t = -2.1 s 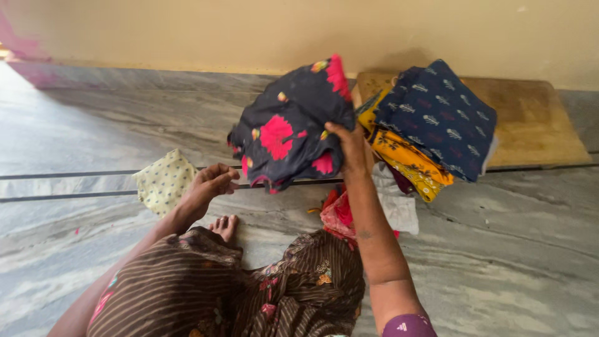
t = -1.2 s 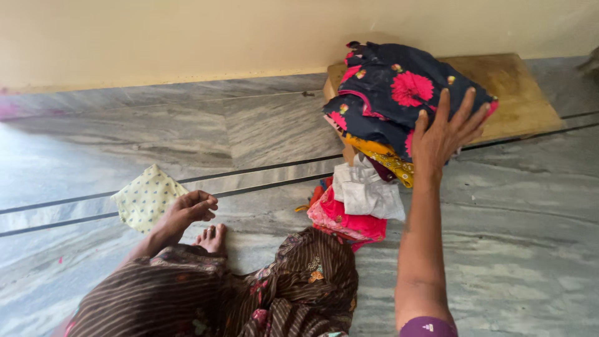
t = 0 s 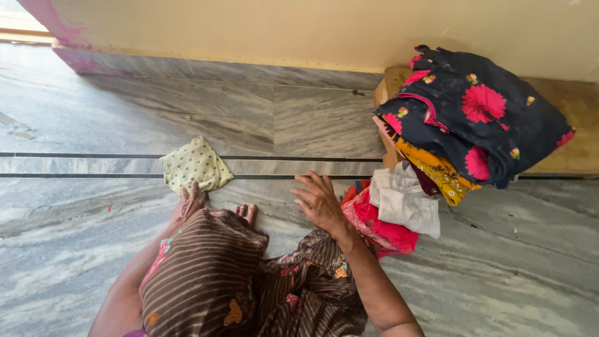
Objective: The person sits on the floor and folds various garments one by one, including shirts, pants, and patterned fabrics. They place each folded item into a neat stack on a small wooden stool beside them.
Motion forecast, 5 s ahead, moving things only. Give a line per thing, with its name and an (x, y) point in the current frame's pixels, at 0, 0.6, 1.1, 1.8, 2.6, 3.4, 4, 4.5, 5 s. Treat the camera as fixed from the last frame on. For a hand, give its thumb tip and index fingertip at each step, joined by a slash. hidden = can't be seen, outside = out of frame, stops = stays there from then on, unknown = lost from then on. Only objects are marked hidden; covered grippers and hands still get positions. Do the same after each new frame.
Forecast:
cream heart-print garment: (196, 167) (196, 185) (249, 215) outside outside (211, 194) (220, 202) (131, 142) (134, 174)
whitish grey garment: (404, 198) (404, 198) (404, 198) (404, 198) (404, 198) (404, 198) (404, 198) (421, 201) (420, 200)
left hand: (205, 203)/(209, 186) (208, 193)/(197, 187) (243, 183)/(253, 172) (271, 278)/(284, 258) (219, 230)/(236, 224) (147, 177)/(161, 165) (229, 174)/(225, 157) (150, 143)/(134, 121) (261, 176)/(261, 162)
right hand: (296, 202)/(293, 192) (390, 229)/(401, 203) (379, 261)/(382, 239) (363, 252)/(354, 251) (236, 260)/(210, 253) (297, 167)/(275, 156) (214, 182)/(211, 152) (378, 206)/(386, 178) (396, 204)/(398, 182)

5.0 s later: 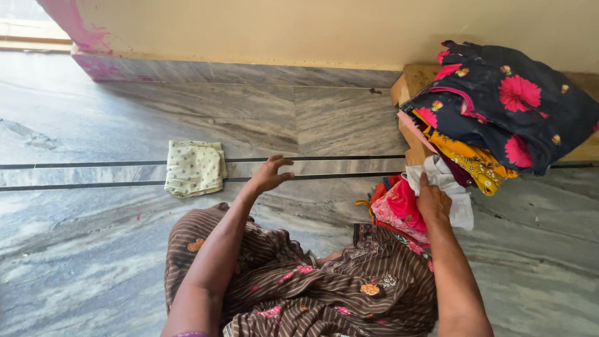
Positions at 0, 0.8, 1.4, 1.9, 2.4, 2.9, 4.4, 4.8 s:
whitish grey garment: (443, 190) (286, 164) (304, 179) (305, 167) (291, 191) (229, 141) (203, 168) (203, 168)
bright pink blouse with white strings: (403, 203) (403, 203) (403, 203) (403, 203) (403, 203) (425, 208) (298, 176) (282, 168)
left hand: (292, 176)/(290, 163) (275, 165)/(286, 164) (300, 195)/(305, 183) (274, 176)/(272, 160) (291, 190)/(294, 183) (227, 149)/(226, 133) (287, 171)/(296, 170) (276, 162)/(284, 160)
right hand: (423, 195)/(423, 174) (301, 212)/(281, 193) (306, 191)/(329, 165) (364, 178)/(369, 155) (292, 194)/(292, 175) (392, 192)/(396, 175) (308, 170)/(327, 148) (291, 187)/(304, 155)

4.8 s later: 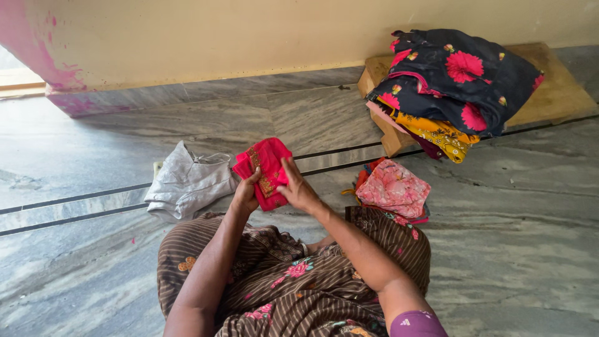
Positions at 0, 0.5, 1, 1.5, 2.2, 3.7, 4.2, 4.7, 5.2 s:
bright pink blouse with white strings: (265, 172) (300, 175) (289, 184) (302, 185) (285, 193) (264, 161) (147, 153) (182, 183) (182, 180)
light pink floral garment: (393, 188) (393, 188) (393, 188) (393, 188) (393, 188) (393, 188) (393, 188) (415, 198) (349, 168)
left hand: (258, 168)/(266, 164) (275, 179)/(259, 161) (292, 167)/(285, 170) (300, 135)/(291, 133) (265, 210)/(270, 210) (245, 159)/(243, 158) (154, 162)/(151, 154) (207, 194)/(203, 192) (299, 192)/(292, 175)
right hand: (277, 188)/(284, 155) (325, 162)/(314, 145) (313, 151)/(301, 150) (340, 171)/(313, 155) (305, 199)/(296, 189) (381, 183)/(381, 172) (396, 216)/(379, 194) (398, 208)/(395, 199) (344, 157)/(349, 155)

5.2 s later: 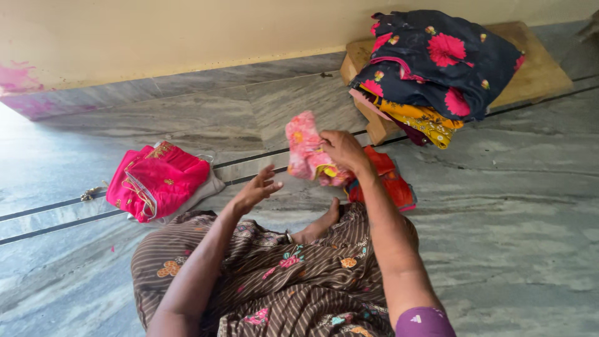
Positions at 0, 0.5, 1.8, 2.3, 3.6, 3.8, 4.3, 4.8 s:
light pink floral garment: (312, 150) (265, 181) (294, 160) (280, 117) (256, 159) (244, 144) (131, 127) (154, 181)
left hand: (280, 183)/(272, 165) (257, 181)/(250, 173) (290, 135)/(288, 120) (258, 138)/(267, 129) (255, 175)/(260, 160) (233, 157)/(225, 149) (125, 153)/(118, 134) (226, 141)/(220, 139)
right hand: (323, 144)/(328, 142) (292, 179)/(296, 156) (294, 135)/(294, 125) (325, 125)/(323, 118) (296, 144)/(293, 142) (321, 138)/(316, 133) (372, 202)/(368, 177) (381, 195)/(374, 176)

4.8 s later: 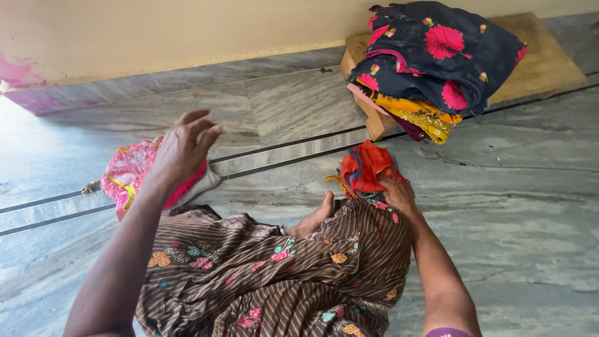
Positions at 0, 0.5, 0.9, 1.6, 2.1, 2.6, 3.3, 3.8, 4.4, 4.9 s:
orange garment with blue trim: (371, 168) (370, 160) (380, 134) (268, 121) (339, 124) (315, 152) stops
blue-grey garment: (360, 192) (370, 187) (377, 165) (282, 168) (262, 168) (258, 177) (258, 180) (255, 182) (141, 95) (139, 168)
left hand: (214, 134)/(210, 132) (462, 329)/(456, 293) (370, 326)/(343, 270) (266, 153)/(271, 141) (251, 171)/(251, 162) (243, 178)/(220, 168) (236, 176)/(232, 175) (247, 185)/(218, 174) (133, 131)/(116, 109) (188, 177)/(166, 163)
right hand: (378, 192)/(372, 173) (378, 178)/(378, 168) (392, 153)/(392, 151) (279, 139)/(278, 133) (339, 118)/(343, 119) (285, 179)/(285, 171) (278, 187)/(282, 159) (275, 179)/(277, 164) (291, 159)/(291, 149) (301, 177)/(299, 153)

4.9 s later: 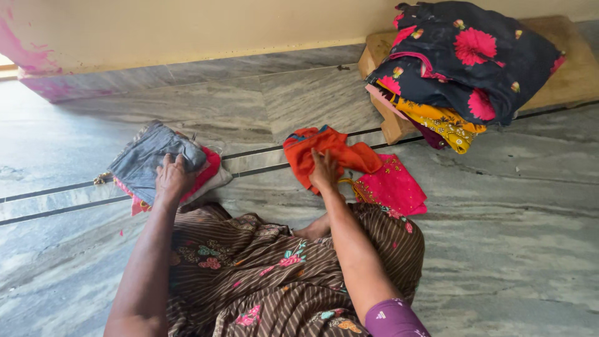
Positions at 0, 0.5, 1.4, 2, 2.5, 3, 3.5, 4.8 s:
orange garment with blue trim: (328, 155) (286, 183) (272, 186) (279, 164) (280, 154) (283, 191) (288, 234) (276, 170)
left hand: (202, 171)/(180, 155) (237, 172)/(228, 152) (257, 177)/(252, 149) (259, 144)/(260, 137) (257, 124)/(265, 116) (258, 138)/(262, 132) (277, 197)/(290, 197) (253, 143)/(264, 138)
right hand: (313, 176)/(313, 151) (293, 171)/(292, 157) (283, 183)/(270, 168) (305, 164)/(305, 160) (313, 204)/(312, 200) (291, 244)/(286, 238) (316, 193)/(299, 161) (319, 174)/(310, 146)

